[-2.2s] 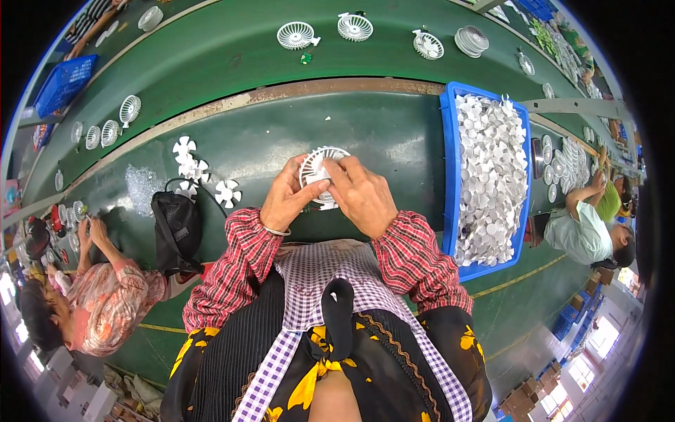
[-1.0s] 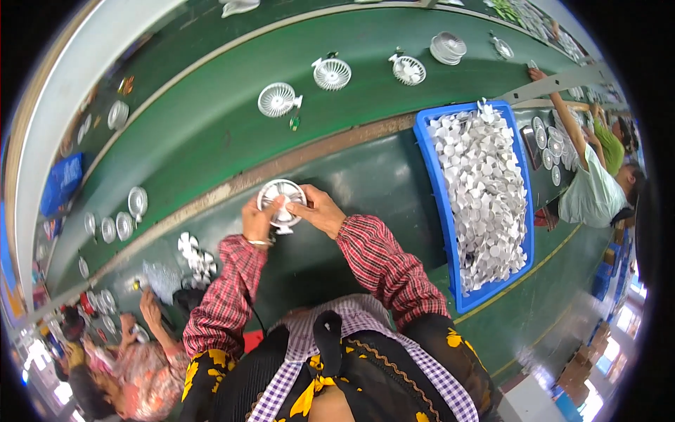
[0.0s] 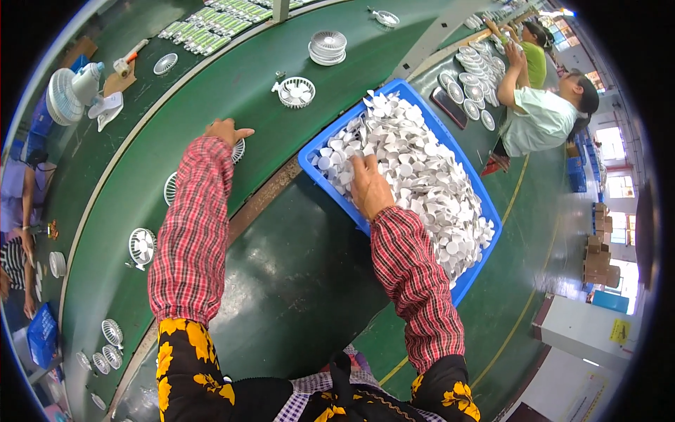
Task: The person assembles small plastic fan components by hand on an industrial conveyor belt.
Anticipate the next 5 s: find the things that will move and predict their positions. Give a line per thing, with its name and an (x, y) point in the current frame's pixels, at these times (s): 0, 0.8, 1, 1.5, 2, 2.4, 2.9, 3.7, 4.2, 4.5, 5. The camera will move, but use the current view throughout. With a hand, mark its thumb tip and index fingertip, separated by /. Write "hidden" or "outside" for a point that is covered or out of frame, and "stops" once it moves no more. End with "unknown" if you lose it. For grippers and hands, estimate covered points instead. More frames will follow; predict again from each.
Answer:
white round fan housing: (234, 148) (223, 245) (237, 306) (247, 353) (248, 363) (235, 356) (152, 256) (158, 252) stops
white round fan housing: (172, 189) (172, 189) (172, 189) (172, 189) (172, 189) (172, 189) (172, 189) (267, 146) (251, 306) (240, 350) (247, 374)
white plastic fan blade: (362, 154) (295, 275) (295, 281) (238, 388) (244, 387) (233, 366) (151, 258) (158, 252) stops
white plastic fan blade: hidden hidden hidden hidden hidden hidden hidden (368, 213) (229, 403) outside outside
left hand: (251, 133)/(229, 123) (223, 248)/(221, 241) (224, 310)/(233, 298) (254, 353)/(241, 329) (253, 348)/(241, 334) (235, 340)/(227, 331) (154, 247)/(135, 248) (266, 146)/(252, 149) (216, 309)/(242, 293) (235, 357)/(227, 330) (249, 367)/(233, 348)
right hand: (357, 181)/(355, 162) (308, 272)/(298, 261) (306, 270)/(298, 256) (265, 351)/(250, 344) (264, 355)/(253, 323) (242, 345)/(238, 321) (327, 168)/(318, 160) (371, 209)/(363, 191) (268, 324)/(250, 313) (252, 353)/(233, 347) (258, 367)/(256, 337)

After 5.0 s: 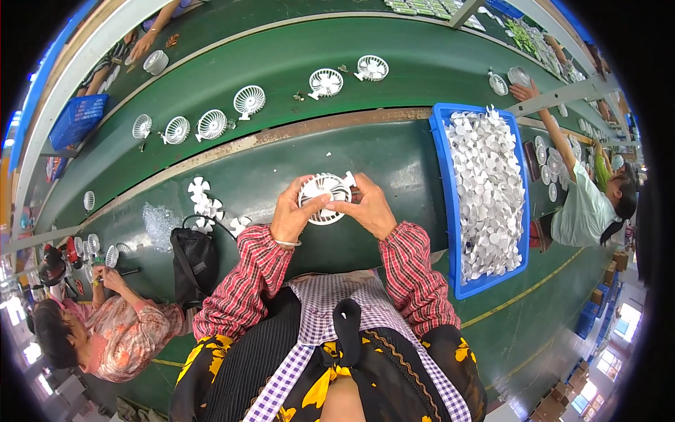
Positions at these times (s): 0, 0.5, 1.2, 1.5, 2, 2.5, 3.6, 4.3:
white round fan housing: (325, 198) (320, 176) (314, 59) (369, 55) stops
white round fan housing: (249, 100) (249, 100) (274, 107) (272, 111) (319, 136) (324, 158) (307, 194) (308, 59)
white round fan housing: (212, 124) (212, 124) (212, 124) (212, 124) (212, 124) (212, 124) (212, 124) (272, 111)
white plastic fan blade: (325, 196) (321, 169) (314, 57) (369, 55) stops
white plastic fan blade: hidden hidden hidden hidden hidden (350, 146) (307, 193) (308, 58)
left hand: (327, 198)/(320, 179) (318, 192)/(313, 177) (270, 112)/(265, 93) (266, 117)/(256, 111) (309, 155)/(311, 149) (317, 182)/(313, 159) (305, 203)/(299, 189) (277, 106)/(276, 85)
right hand: (330, 205)/(341, 187) (320, 199)/(326, 184) (295, 76)/(314, 66) (368, 104)/(367, 93) (460, 137)/(460, 132) (362, 172)/(359, 149) (312, 209)/(316, 186) (296, 69)/(312, 67)

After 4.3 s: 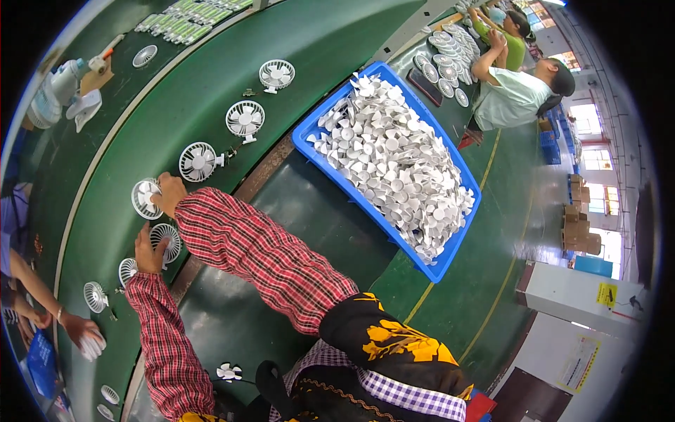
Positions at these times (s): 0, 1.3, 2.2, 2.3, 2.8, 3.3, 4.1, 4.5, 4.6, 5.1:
white round fan housing: (149, 198) (158, 177) stops
white round fan housing: (163, 243) (238, 354) outside outside (239, 403) (147, 212) (178, 146) stops
white round fan housing: (129, 272) (129, 272) (129, 272) (129, 272) (129, 272) (137, 253) (197, 349) (221, 401) (219, 408) outside
white plastic fan blade: (149, 198) (158, 177) stops
white plastic fan blade: hidden (317, 232) outside outside (239, 421) (146, 213) (178, 146) stops
white plastic fan blade: hidden hidden hidden hidden hidden hidden hidden (270, 283) (266, 287) (236, 328)
left hand: (163, 240)/(147, 221) (231, 338)/(219, 315) (248, 371)/(225, 356) (249, 372)/(226, 357) (241, 356)/(223, 348) (141, 252)/(121, 231) (202, 334)/(188, 320) (221, 372)/(214, 357) (220, 377)/(212, 363) (231, 385)/(215, 363)
right hand: (149, 200)/(160, 183) (319, 206)/(316, 181) (263, 373)/(238, 356) (263, 371)/(237, 349) (250, 360)/(239, 336) (155, 211)/(165, 198) (337, 191)/(338, 182) (282, 279)/(273, 272) (284, 272)/(272, 261) (254, 296)/(241, 282)

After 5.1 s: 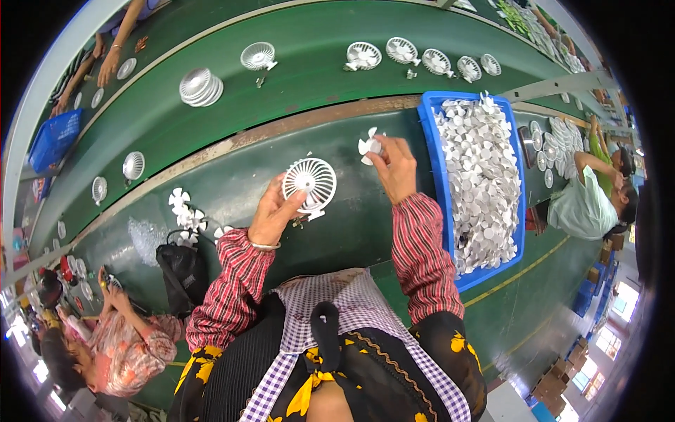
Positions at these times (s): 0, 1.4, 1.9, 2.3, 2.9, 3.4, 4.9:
white round fan housing: (309, 185) (331, 152) (434, 56) stops
white round fan housing: (257, 56) (257, 56) (300, 54) (322, 58) (313, 164) (307, 206) (302, 231)
white plastic fan blade: (370, 147) (328, 155) (434, 56) stops
white plastic fan blade: hidden hidden hidden hidden (378, 169) (371, 175) (304, 223)
left hand: (302, 193)/(300, 174) (321, 155)/(313, 145) (291, 66)/(284, 42) (311, 75)/(296, 63) (296, 187)/(296, 175) (293, 209)/(290, 188) (304, 214)/(294, 200)
right hand: (372, 159)/(376, 142) (321, 165)/(327, 151) (376, 88)/(387, 81) (458, 126)/(461, 113) (370, 169)/(373, 170) (373, 181)/(369, 166) (311, 219)/(315, 191)

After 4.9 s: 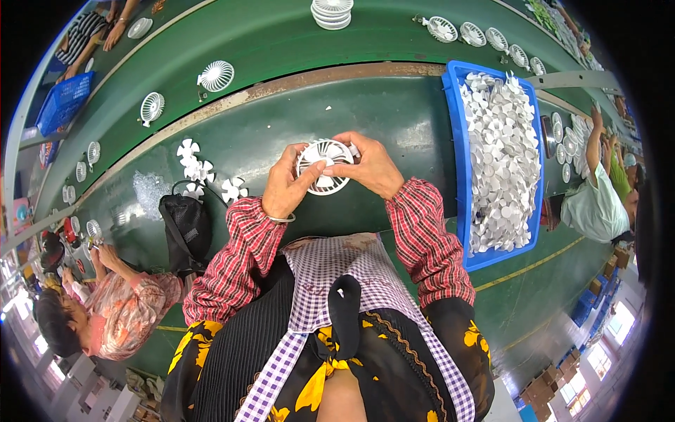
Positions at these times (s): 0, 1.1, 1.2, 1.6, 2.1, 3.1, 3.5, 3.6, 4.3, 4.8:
white round fan housing: (325, 167) (299, 28) (300, 31) (372, 25) stops
white round fan housing: (217, 76) (217, 76) (226, 69) (260, 47) (262, 44) (316, 130) (322, 152) (322, 154) (326, 144) (325, 31)
white plastic fan blade: (325, 165) (298, 29) (300, 31) (372, 25) stops
white plastic fan blade: hidden hidden hidden hidden hidden (394, 137) (321, 146) (318, 150) (327, 143) (327, 30)
left hand: (322, 163)/(312, 150) (288, 36)/(280, 38) (290, 35)/(274, 35) (256, 65)/(246, 47) (263, 75)/(248, 45) (302, 140)/(307, 133) (315, 157)/(315, 144) (322, 162)/(317, 145) (322, 162)/(313, 147) (294, 65)/(287, 63)
right hand: (328, 169)/(334, 143) (475, 115)/(479, 102) (497, 136)/(495, 125) (506, 147)/(505, 143) (501, 132)/(504, 124) (392, 149)/(393, 135) (332, 171)/(328, 149) (329, 173)/(325, 151) (321, 169)/(328, 145) (337, 97)/(351, 83)

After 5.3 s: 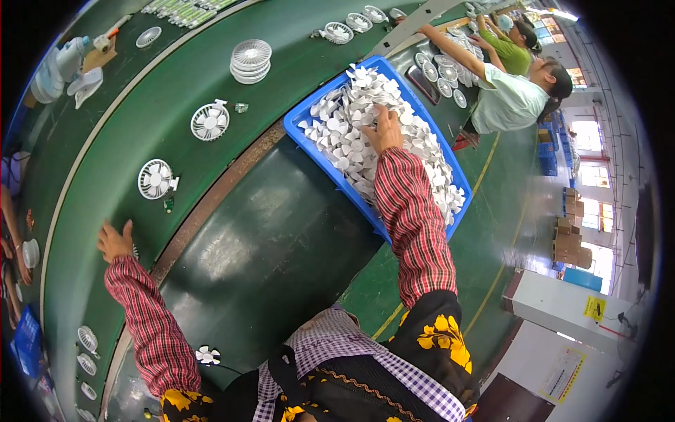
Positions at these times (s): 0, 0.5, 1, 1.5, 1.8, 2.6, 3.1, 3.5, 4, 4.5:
white round fan housing: (132, 251) (128, 259) (141, 275) (215, 322) (239, 324) (248, 326) (247, 324) (225, 317) (125, 201) (149, 172)
white plastic fan blade: hidden hidden (344, 173) (274, 245) (278, 239) (245, 330) (249, 325) (225, 317) (125, 201) (149, 172)
left hand: (133, 222)/(111, 217) (143, 251)/(111, 239) (141, 274)/(136, 269) (215, 318)/(207, 306) (229, 328)/(225, 309) (251, 332)/(232, 319) (250, 335)/(232, 324) (226, 317)/(213, 308) (112, 218)/(106, 214) (110, 283)/(94, 288)
right hand: (366, 129)/(378, 109) (354, 123)/(370, 107) (345, 181)/(347, 165) (302, 255)/(293, 242) (284, 242)/(272, 234) (264, 336)/(245, 334) (255, 337)/(239, 311) (230, 321)/(224, 298) (331, 161)/(323, 153) (354, 155)/(348, 148)

